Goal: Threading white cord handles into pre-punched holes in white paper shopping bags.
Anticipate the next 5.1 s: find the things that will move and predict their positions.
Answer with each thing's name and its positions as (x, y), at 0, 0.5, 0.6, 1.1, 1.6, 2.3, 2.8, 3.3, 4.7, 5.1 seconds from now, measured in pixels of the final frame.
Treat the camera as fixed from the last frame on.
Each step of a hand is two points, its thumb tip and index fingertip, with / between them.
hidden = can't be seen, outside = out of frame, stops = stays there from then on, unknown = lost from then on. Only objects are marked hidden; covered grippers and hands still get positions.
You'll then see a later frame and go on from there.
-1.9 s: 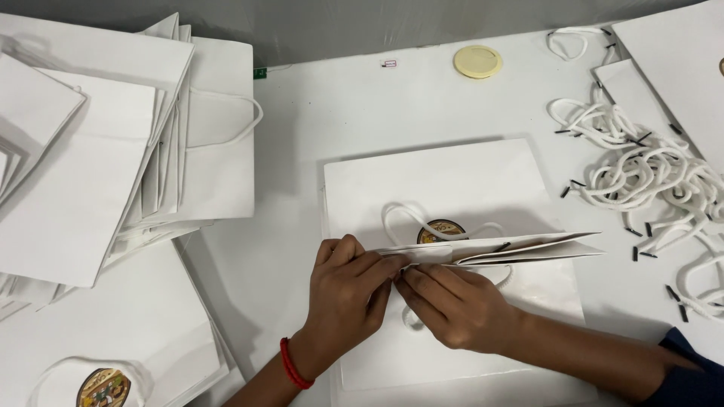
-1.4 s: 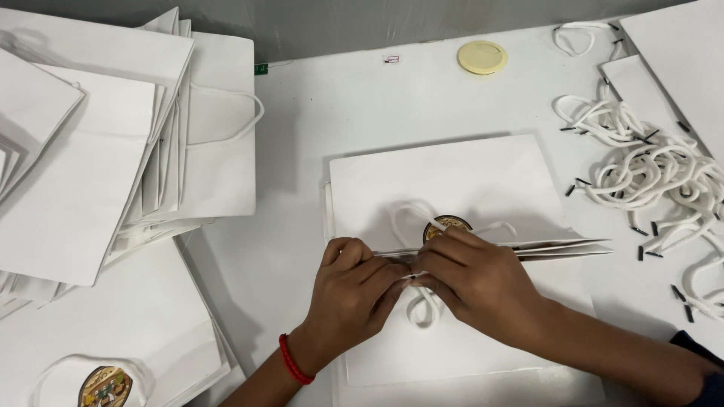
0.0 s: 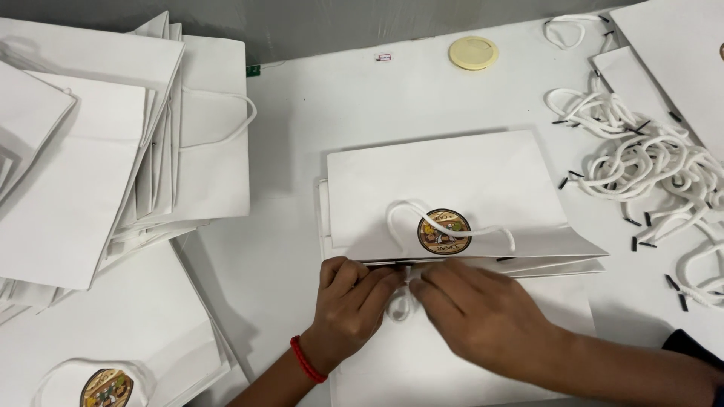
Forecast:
white paper bag with round logo and cord handles: (446, 208) (446, 207) (446, 206) (448, 206) (448, 211) (282, 264) (138, 309) (147, 316) stops
white paper bag with round logo and punched holes: (452, 345) (452, 345) (452, 345) (452, 345) (452, 345) (452, 345) (452, 345) (456, 303) (466, 312) (466, 314)
white cord with black tips: (399, 308) (402, 331) (407, 335) (459, 366) (466, 394) hidden hidden hidden hidden hidden
white cord with black tips: hidden hidden hidden hidden hidden hidden hidden (586, 171) (561, 212) (510, 259)
left hand: (399, 282)/(398, 275) (402, 279)/(404, 256) (404, 278)/(405, 254) (410, 288)/(410, 269) (373, 293)/(342, 246) unknown
right hand: (437, 309)/(422, 284) (418, 383)/(398, 356) (412, 395)/(396, 360) (462, 392)/(444, 377) (560, 279)/(583, 240) (534, 308)/(523, 284) (589, 194)/(576, 168) (563, 203)/(558, 192) (495, 244)/(493, 231) (494, 247)/(487, 234)

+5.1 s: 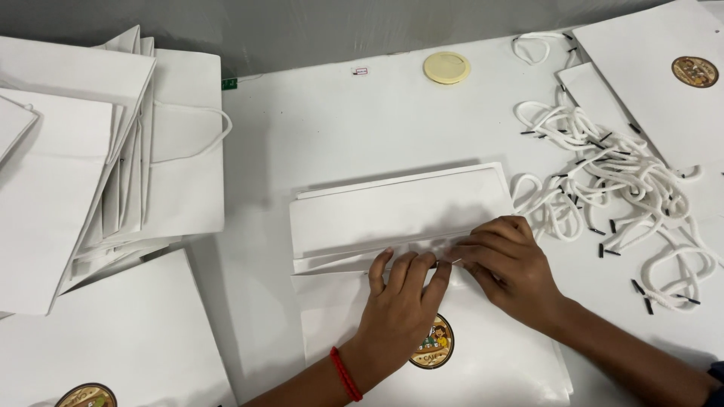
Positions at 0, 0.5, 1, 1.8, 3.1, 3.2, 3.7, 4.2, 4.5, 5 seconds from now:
white paper bag with round logo and punched holes: (430, 337) (432, 340) (431, 340) (431, 337) (425, 346) stops
white cord with black tips: (475, 277) (484, 290) (486, 296) (488, 289) (487, 298) (474, 291) (421, 358) (418, 363) stops
left hand: (428, 291)/(443, 263) (432, 291)/(445, 258) (434, 292)/(448, 274) (428, 289)/(442, 261) (436, 350)/(441, 326) (413, 331)/(417, 298) (374, 305)/(350, 259) (371, 308)/(350, 260) (376, 306)/(349, 262) (371, 309)/(353, 272)
right hand: (459, 265)/(452, 252) (467, 266)/(466, 253) (463, 259)/(461, 243) (474, 255)/(478, 249) (596, 233)/(598, 233) (573, 247)/(564, 237) (394, 296)/(380, 290) (381, 300)/(370, 284) (385, 290)/(365, 281) (372, 301)/(370, 293)

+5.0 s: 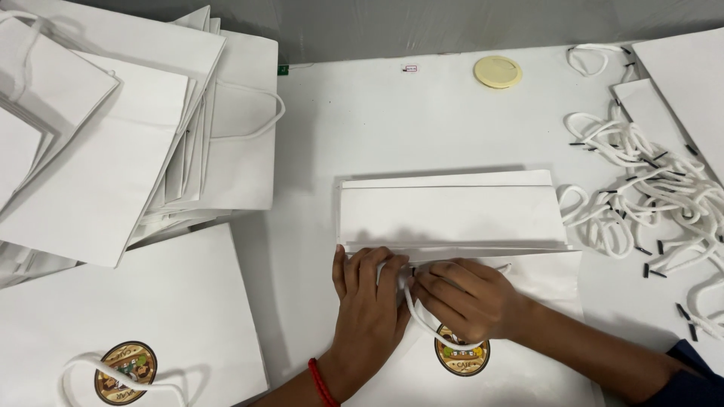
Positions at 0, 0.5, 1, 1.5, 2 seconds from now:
right hand: (418, 286)/(417, 278) (419, 286)/(418, 275) (418, 272)/(409, 253) (421, 273)/(418, 258) (419, 290)/(425, 281)

